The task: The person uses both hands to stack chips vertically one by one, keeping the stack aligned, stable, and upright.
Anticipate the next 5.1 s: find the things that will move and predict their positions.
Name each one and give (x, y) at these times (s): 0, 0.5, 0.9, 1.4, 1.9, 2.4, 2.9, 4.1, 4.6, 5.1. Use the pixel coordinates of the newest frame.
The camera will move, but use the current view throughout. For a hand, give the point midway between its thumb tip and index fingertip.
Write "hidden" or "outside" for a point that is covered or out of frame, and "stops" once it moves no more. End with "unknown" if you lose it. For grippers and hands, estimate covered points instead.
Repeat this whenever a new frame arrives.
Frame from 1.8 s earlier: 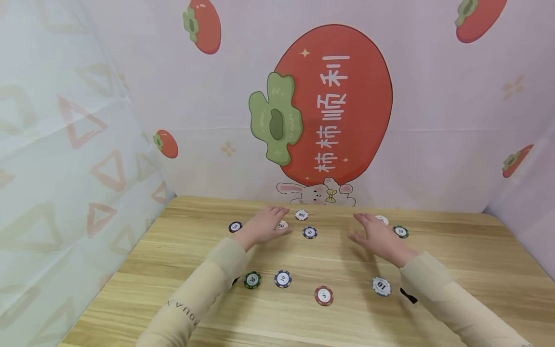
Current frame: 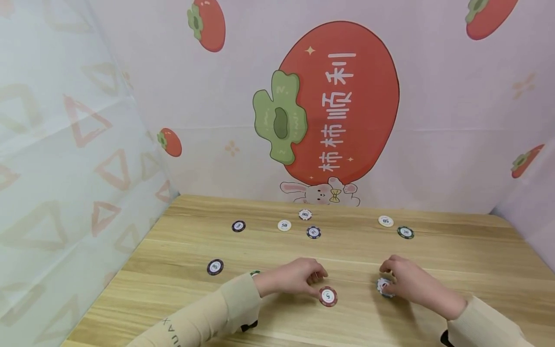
light gray 10 poker chip: (385, 287) (385, 286) (386, 285) (387, 289) (377, 288) (363, 292) (349, 293) (335, 299) stops
left hand: (321, 289) (324, 295) (326, 299) (327, 304) stops
right hand: (379, 285) (379, 291) (380, 290) (380, 288) (369, 288) (355, 287) (345, 288) (335, 295) stops

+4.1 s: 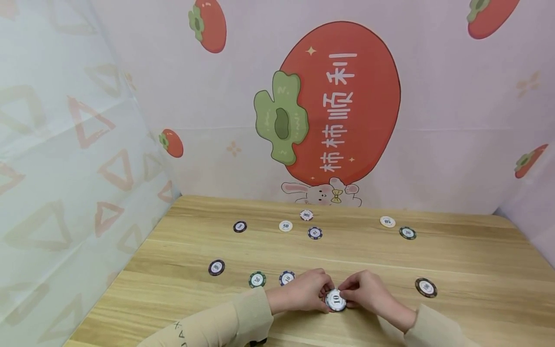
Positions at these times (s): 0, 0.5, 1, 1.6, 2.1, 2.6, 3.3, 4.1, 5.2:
black 100 poker chip: (426, 287) (426, 287) (426, 287) (426, 287) (426, 287) (425, 287) (425, 286) (425, 289) (401, 298)
right hand: (337, 296) (334, 297) (333, 298) (345, 294) (376, 287) (400, 287) (418, 288) (418, 288) (393, 300)

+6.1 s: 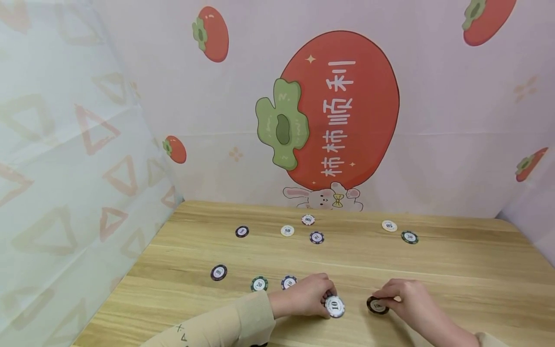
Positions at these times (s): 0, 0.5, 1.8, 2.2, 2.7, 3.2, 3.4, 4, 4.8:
black 100 poker chip: (378, 305) (365, 305) (340, 305) (335, 306) stops
right hand: (374, 301) (362, 300) (343, 305) (336, 309) (335, 312) (334, 311) (336, 312) (352, 291) (380, 251)

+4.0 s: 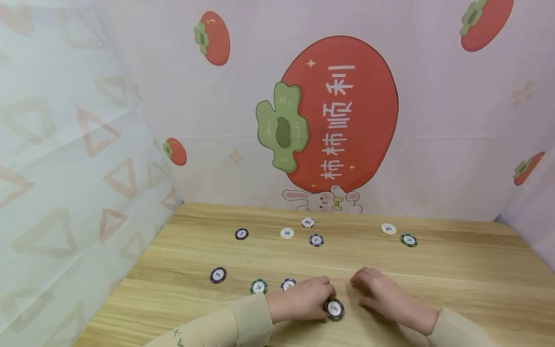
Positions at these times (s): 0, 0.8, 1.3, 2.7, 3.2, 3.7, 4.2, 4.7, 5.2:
green 20 poker chip: (408, 240) (408, 240) hidden (407, 237) (406, 241) (405, 245) (397, 256) (386, 268) (376, 278)
right hand: (351, 293) (380, 254) (391, 238) (404, 239) (402, 242) (400, 244) (393, 254) (383, 263) (372, 274)

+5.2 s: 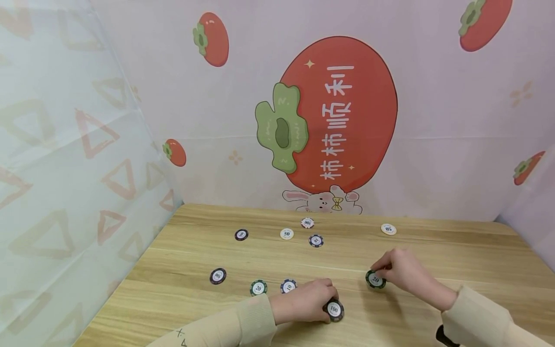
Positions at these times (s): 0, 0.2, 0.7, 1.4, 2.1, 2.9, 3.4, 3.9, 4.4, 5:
green 20 poker chip: (376, 279) (371, 282) (359, 294) (349, 306) (338, 309) stops
right hand: (372, 275) (368, 279) (357, 291) (349, 301) (341, 307) (338, 307) (342, 294) (354, 267) (365, 246) (377, 231)

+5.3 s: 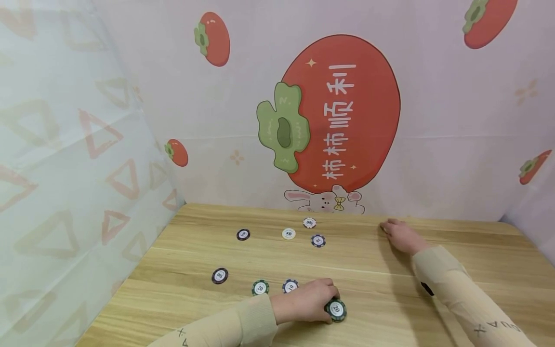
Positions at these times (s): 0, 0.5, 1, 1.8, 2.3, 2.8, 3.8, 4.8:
white 50 poker chip: (388, 231) (386, 231) (387, 234) (388, 243) (386, 255) (380, 270) (358, 291) (344, 308)
right hand: (381, 230) (383, 232) (384, 232) (382, 243) (381, 254) (373, 265) (354, 287) (342, 303)

